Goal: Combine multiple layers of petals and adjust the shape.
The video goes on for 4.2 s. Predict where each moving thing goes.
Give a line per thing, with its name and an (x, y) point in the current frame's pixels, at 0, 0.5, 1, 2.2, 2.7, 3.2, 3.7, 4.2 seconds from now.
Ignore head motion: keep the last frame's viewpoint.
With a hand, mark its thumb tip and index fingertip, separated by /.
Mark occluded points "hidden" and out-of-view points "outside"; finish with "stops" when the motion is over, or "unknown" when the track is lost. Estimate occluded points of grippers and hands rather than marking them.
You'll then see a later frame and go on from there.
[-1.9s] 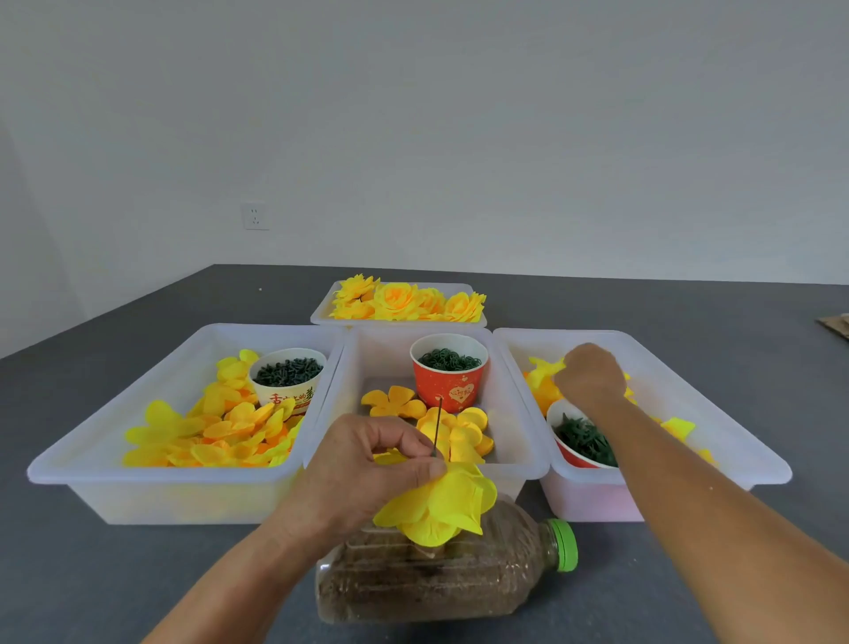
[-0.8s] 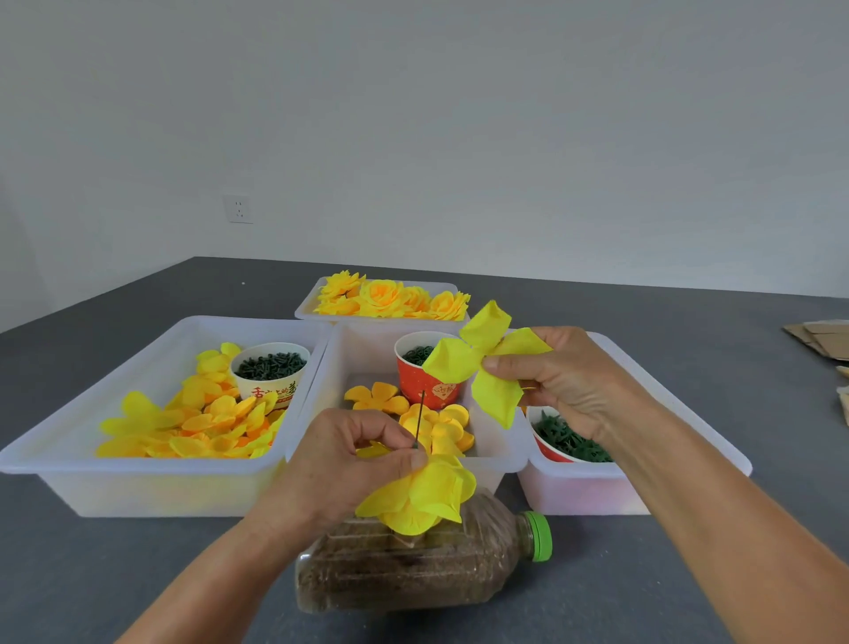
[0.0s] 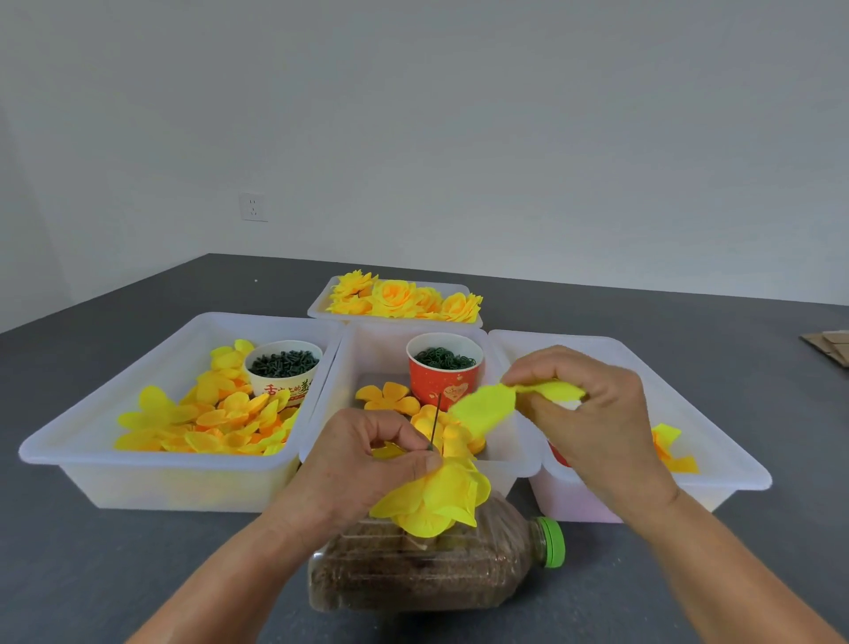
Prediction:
yellow four-lobed petal layer: (507, 397) (473, 369) (442, 391) (436, 387) (432, 394) (432, 415) (429, 434) (425, 450)
left hand: (441, 459)/(437, 465) (440, 457)/(436, 462) (438, 455)/(430, 442) (448, 451)/(426, 447) (444, 458)/(449, 443) (434, 458)/(439, 438) (439, 456)/(438, 448) (426, 479)/(430, 450)
right hand: (500, 393)/(499, 384) (471, 372)/(472, 368) (437, 403)/(420, 382) (430, 395)/(430, 338) (429, 389)/(431, 367) (434, 396)/(414, 391) (433, 439)/(422, 422) (429, 458)/(419, 442)

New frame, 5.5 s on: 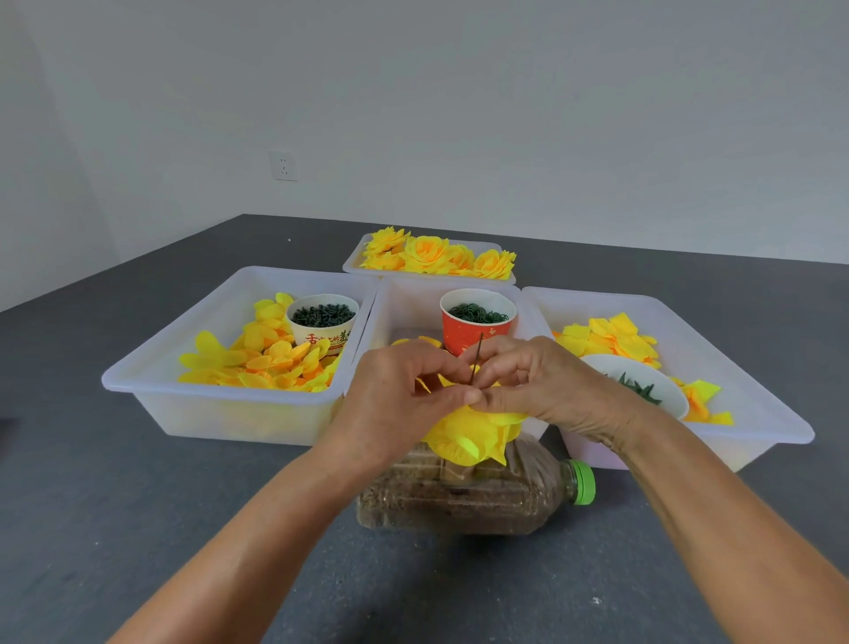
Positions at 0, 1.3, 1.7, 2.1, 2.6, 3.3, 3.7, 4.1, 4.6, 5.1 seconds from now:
yellow fabric flower on wire stem: (472, 429) (480, 428) (488, 424) (490, 424) (487, 424) (485, 423) (480, 425) stops
yellow four-lobed petal layer: hidden hidden hidden hidden (620, 309) (556, 338) (505, 321) (528, 326) (509, 338) (494, 353)
left hand: (481, 391)/(478, 379) (472, 398)/(474, 405) stops
right hand: (460, 403)/(456, 399) (576, 327)/(575, 325) (568, 352)/(585, 335) (583, 346)/(586, 345) (630, 294)/(630, 299) (554, 329)/(554, 282) (542, 355)/(514, 321) (526, 326)/(536, 324) (505, 315)/(506, 317) (482, 342)/(482, 334)

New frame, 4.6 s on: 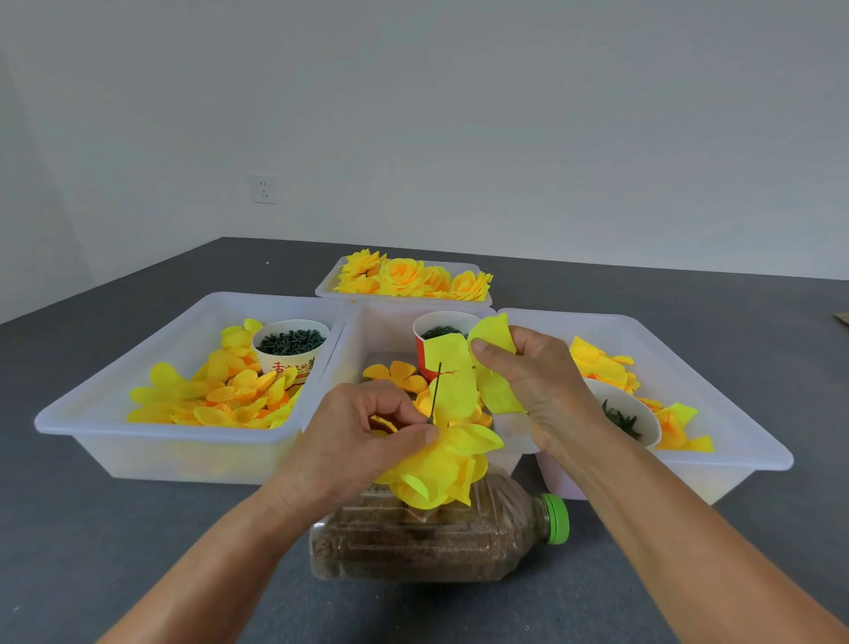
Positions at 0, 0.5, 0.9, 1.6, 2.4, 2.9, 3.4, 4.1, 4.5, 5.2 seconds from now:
yellow four-lobed petal layer: (474, 367) (457, 383) (461, 384) (487, 359) (499, 360) (472, 360) (456, 360) (437, 361) (436, 384) (435, 386)
left hand: (436, 431)/(431, 433) (436, 431)/(430, 438) (435, 432)/(427, 437) (412, 362)/(431, 398) (433, 422)/(434, 414) (441, 431)/(440, 425) (443, 431)/(439, 428) (441, 429)/(437, 430) (435, 429)/(426, 431) (436, 431)/(427, 439)
right hand: (469, 341)/(469, 345) (445, 372)/(443, 363) (445, 397)/(438, 362) (479, 364)/(485, 345) (493, 357)/(499, 344) (466, 360)/(475, 340) (453, 354)/(458, 336) (438, 368)/(435, 346) (462, 374)/(429, 366) (472, 368)/(438, 363)

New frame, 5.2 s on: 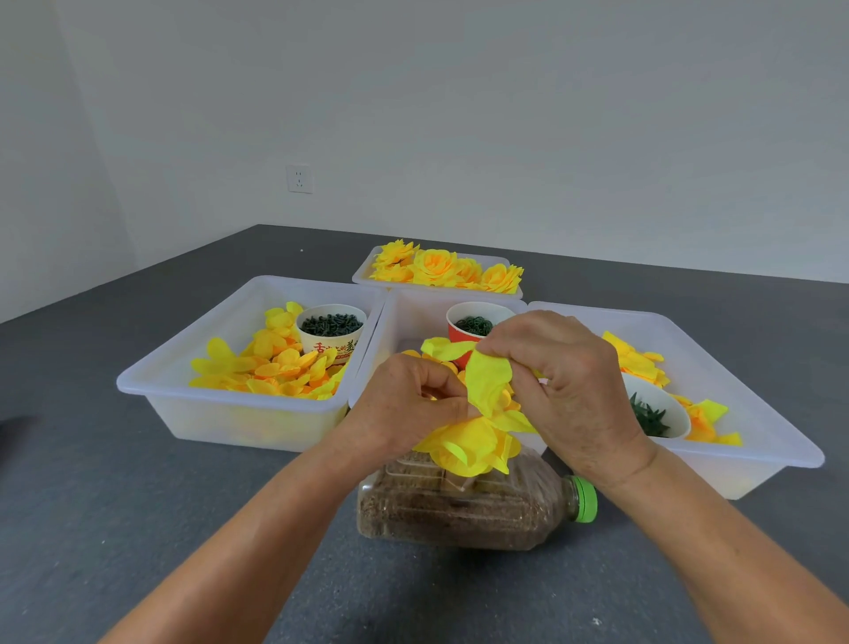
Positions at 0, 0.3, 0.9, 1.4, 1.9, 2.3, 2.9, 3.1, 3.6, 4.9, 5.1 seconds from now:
yellow four-lobed petal layer: (480, 365) (479, 356) (468, 345) (484, 338) (477, 338) (475, 345) (472, 372) (472, 377) (480, 396) (471, 399) (469, 400)
left hand: (476, 409)/(470, 414) (478, 406)/(475, 407) (479, 406)/(480, 402) (483, 408)/(479, 410) (483, 407)/(478, 409) (482, 407)/(479, 409) (482, 404)/(481, 401) (477, 405)/(485, 400) (475, 406)/(479, 407) (443, 381)/(464, 373) (440, 386)/(456, 384)
right hand: (515, 351)/(484, 344) (505, 351)/(483, 335) (500, 353)/(488, 337) (483, 332)/(487, 329) (481, 344)/(478, 323) (486, 344)/(479, 326) (503, 357)/(482, 339) (508, 371)/(490, 354) (507, 397)/(494, 374) (505, 413)/(478, 409) (507, 419)/(480, 411)

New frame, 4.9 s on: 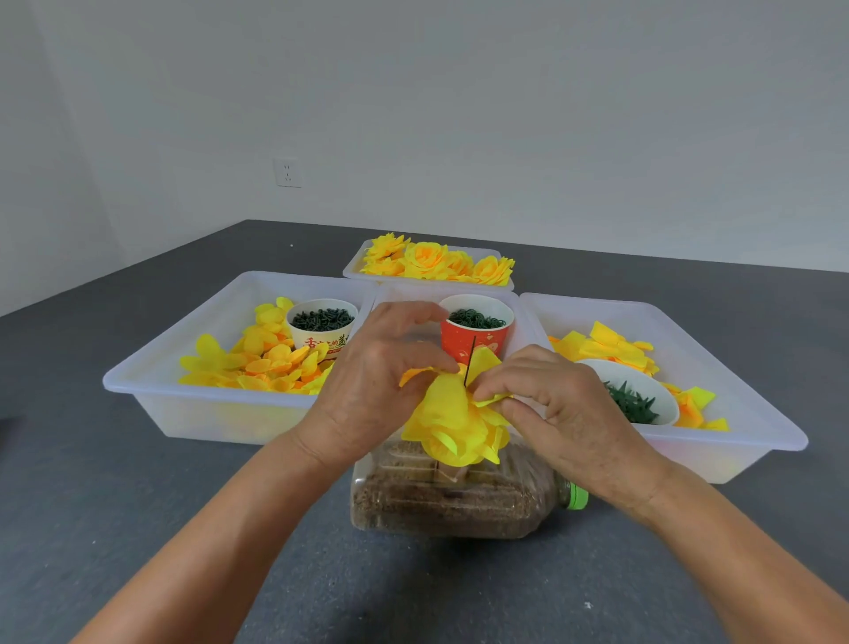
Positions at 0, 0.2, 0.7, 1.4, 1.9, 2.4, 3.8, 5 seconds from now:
yellow four-lobed petal layer: (463, 390) (461, 392) (460, 397) (461, 397) (460, 397) (461, 399) (458, 405) (460, 410)
left hand: (435, 374)/(455, 364) (431, 378)/(447, 376) (420, 397)/(441, 391) (430, 393)/(438, 388) (428, 390)/(432, 388) (427, 402)/(434, 399) (468, 331)/(456, 350) (460, 465)/(453, 474)
right hand: (497, 404)/(470, 400) (499, 410)/(472, 402) (501, 423)/(477, 414) (494, 433)/(478, 404) (485, 443)/(472, 420) (488, 450)/(470, 419) (455, 402)/(456, 404) (462, 416)/(462, 407)

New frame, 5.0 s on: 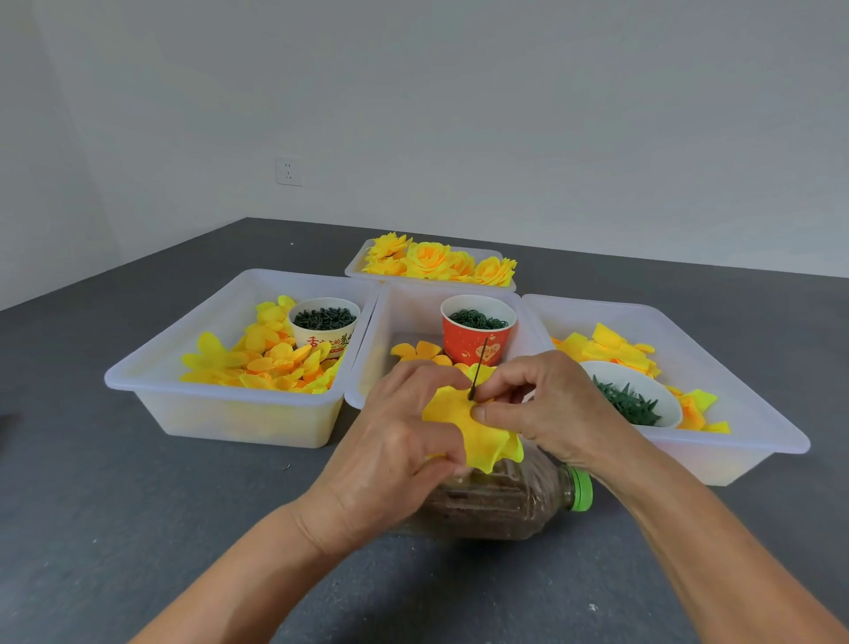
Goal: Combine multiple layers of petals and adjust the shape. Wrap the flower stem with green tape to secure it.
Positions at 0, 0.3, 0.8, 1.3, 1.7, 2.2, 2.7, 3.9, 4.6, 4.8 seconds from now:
green plastic calyx: hidden hidden hidden hidden hidden hidden hidden (564, 334) (475, 347) (477, 350)
left hand: (467, 466)/(460, 474) (473, 402)/(459, 408) (476, 391)/(473, 391) (482, 395)/(470, 404) stops
right hand: (469, 416)/(469, 407) (465, 414)/(468, 405) (467, 408)/(465, 400) (467, 415)/(472, 420) (470, 417)/(472, 414) (618, 409)/(620, 406) (609, 402)/(601, 407) (566, 337)/(570, 330) (482, 349)/(478, 341) (487, 353)/(481, 349)

